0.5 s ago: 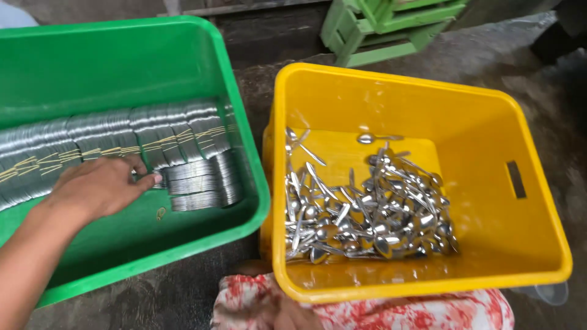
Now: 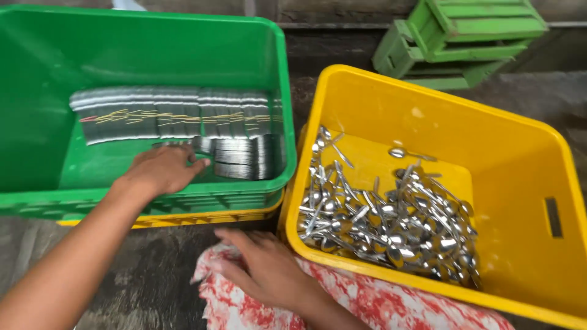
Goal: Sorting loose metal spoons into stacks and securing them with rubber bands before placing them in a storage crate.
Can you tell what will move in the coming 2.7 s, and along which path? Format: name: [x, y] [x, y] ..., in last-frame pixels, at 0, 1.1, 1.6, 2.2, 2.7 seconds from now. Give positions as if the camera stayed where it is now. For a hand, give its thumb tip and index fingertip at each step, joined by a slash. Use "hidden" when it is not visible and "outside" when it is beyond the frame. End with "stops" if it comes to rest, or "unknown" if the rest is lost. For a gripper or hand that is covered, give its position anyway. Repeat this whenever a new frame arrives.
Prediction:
loose metal spoon: hidden hidden hidden [367, 164] [417, 177]
left hand: [206, 164]/[189, 166] [194, 187]/[198, 186] [197, 191]/[192, 183] [208, 155]/[204, 146] [294, 116]/[295, 108]
right hand: [222, 270]/[219, 240] [407, 204]/[407, 196] [400, 197]/[394, 188] [371, 187]/[354, 183] [408, 180]/[406, 166]

